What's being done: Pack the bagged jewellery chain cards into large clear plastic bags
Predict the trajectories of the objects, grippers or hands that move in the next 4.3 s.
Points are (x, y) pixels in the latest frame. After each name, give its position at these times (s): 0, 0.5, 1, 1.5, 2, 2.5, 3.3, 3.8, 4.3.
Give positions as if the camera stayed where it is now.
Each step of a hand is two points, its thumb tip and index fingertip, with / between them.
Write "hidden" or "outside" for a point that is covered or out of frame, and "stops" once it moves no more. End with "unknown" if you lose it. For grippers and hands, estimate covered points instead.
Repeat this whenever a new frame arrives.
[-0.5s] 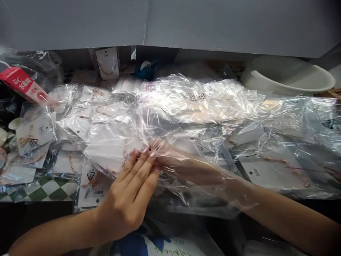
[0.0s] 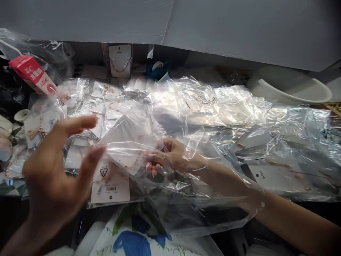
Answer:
large clear plastic bag with warning print: (184, 178) (220, 171) (203, 118) (189, 125) (126, 38) (96, 24) (81, 16) (84, 17) (171, 133)
stack of bagged chain cards: (127, 142) (135, 145) (137, 133) (132, 132) (88, 81) (66, 85) (55, 83) (58, 81) (109, 129)
stack of bagged chain cards: hidden hidden hidden hidden hidden (108, 89) (106, 75) (169, 67) (247, 112)
right hand: (145, 161)/(150, 167) (149, 166)/(159, 166) (169, 108)/(173, 132) (153, 129)/(154, 132) (207, 77)/(200, 79) (124, 122)/(116, 120) (107, 83)/(112, 80) (184, 47)/(186, 53) (230, 117)/(236, 120)

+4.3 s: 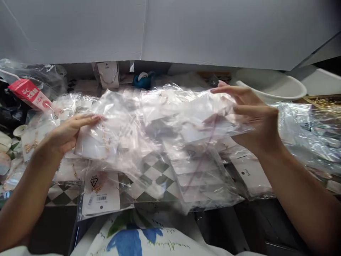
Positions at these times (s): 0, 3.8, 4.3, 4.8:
large clear plastic bag with warning print: (152, 139) (141, 131) (142, 137) (168, 132)
stack of bagged chain cards: (97, 139) (98, 131) (103, 142) hidden
stack of bagged chain cards: (208, 117) (121, 128) hidden hidden
left hand: (100, 117)/(99, 120) (94, 118)/(91, 123) (111, 131)/(107, 117) (232, 119)/(180, 108)
right hand: (202, 121)/(205, 123) (138, 131)/(132, 129) (167, 119)/(172, 115) (192, 108)/(192, 110)

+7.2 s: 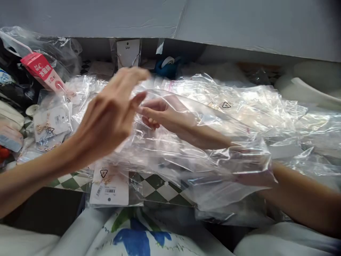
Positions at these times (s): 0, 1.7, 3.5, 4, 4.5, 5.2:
large clear plastic bag with warning print: (192, 146) hidden (169, 112) (148, 124) (157, 124) (158, 121)
bagged gold chain cards: (52, 121) (161, 164) (179, 110) hidden hidden hidden
left hand: (145, 94)/(150, 83) (133, 118)/(150, 130) (214, 126)/(210, 131) (239, 150)/(222, 128) (126, 164)/(126, 112) (103, 136)/(116, 121)
right hand: (129, 109)/(139, 121) (190, 166)/(184, 131) (177, 108)/(194, 114) unknown

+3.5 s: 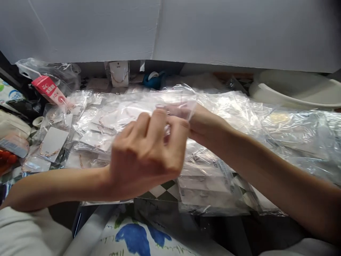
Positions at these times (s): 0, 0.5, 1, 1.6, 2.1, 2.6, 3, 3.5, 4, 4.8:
large clear plastic bag with warning print: (144, 117) (132, 128) (141, 128) (141, 126) (166, 39) (317, 56) (315, 78) (285, 97) (268, 94) (266, 94)
stack of bagged chain cards: hidden hidden hidden hidden (119, 108) (211, 139) (216, 134) (217, 136) (205, 133) (208, 139)
stack of bagged chain cards: hidden hidden hidden hidden (144, 112) (227, 141) (222, 141) (222, 142) (213, 138) (220, 143)
bagged gold chain cards: (144, 115) hidden hidden hidden hidden hidden outside outside (331, 159) hidden
left hand: (167, 125)/(171, 130) (187, 142)/(184, 128) (117, 163)/(115, 119) (98, 140)/(109, 127) (103, 96)/(117, 100) (214, 118)/(214, 109) (249, 61)/(234, 66) (234, 28)/(256, 30) (237, 16)/(236, 1) outside/(258, 14)

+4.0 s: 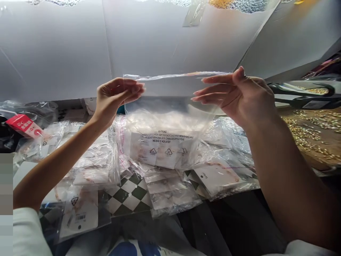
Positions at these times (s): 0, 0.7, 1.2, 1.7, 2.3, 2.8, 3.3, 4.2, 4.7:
large clear plastic bag with warning print: (168, 121) (151, 125) (150, 125) (156, 117) (156, 127) (158, 133) (158, 140) (158, 142) (154, 146)
stack of bagged chain cards: (142, 147) (131, 151) (132, 153) (136, 146) (139, 145) (138, 143) (139, 145) (138, 145) hidden
stack of bagged chain cards: (155, 149) (147, 152) (146, 152) (148, 148) (150, 146) (149, 145) (149, 147) hidden hidden
bagged gold chain cards: (180, 152) (170, 151) (167, 150) (171, 147) (175, 145) (182, 141) hidden hidden hidden
left hand: (139, 88)/(136, 83) (145, 91)/(137, 95) (136, 94)/(137, 90) (137, 88)/(132, 83) (132, 129)/(126, 125) (127, 123)/(124, 122) (124, 117)/(125, 131) (140, 134)/(138, 119) (153, 159)/(147, 136)
right hand: (234, 68)/(204, 81) (127, 83)/(125, 86) (200, 10)/(189, 31) (197, 105)/(189, 115) (171, 118)/(173, 121) (183, 123)/(183, 120) (190, 130)/(193, 141) (171, 140)/(171, 124) (148, 153)/(143, 131)

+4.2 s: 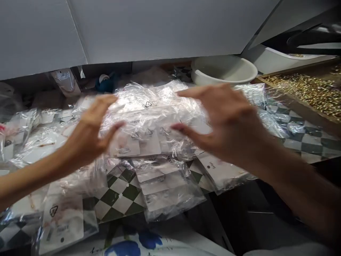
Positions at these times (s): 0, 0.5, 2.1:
left hand: (123, 126)/(121, 104) (145, 155)/(138, 122) (143, 160)/(138, 128)
right hand: (168, 132)/(167, 107) (138, 146)/(131, 119) unknown

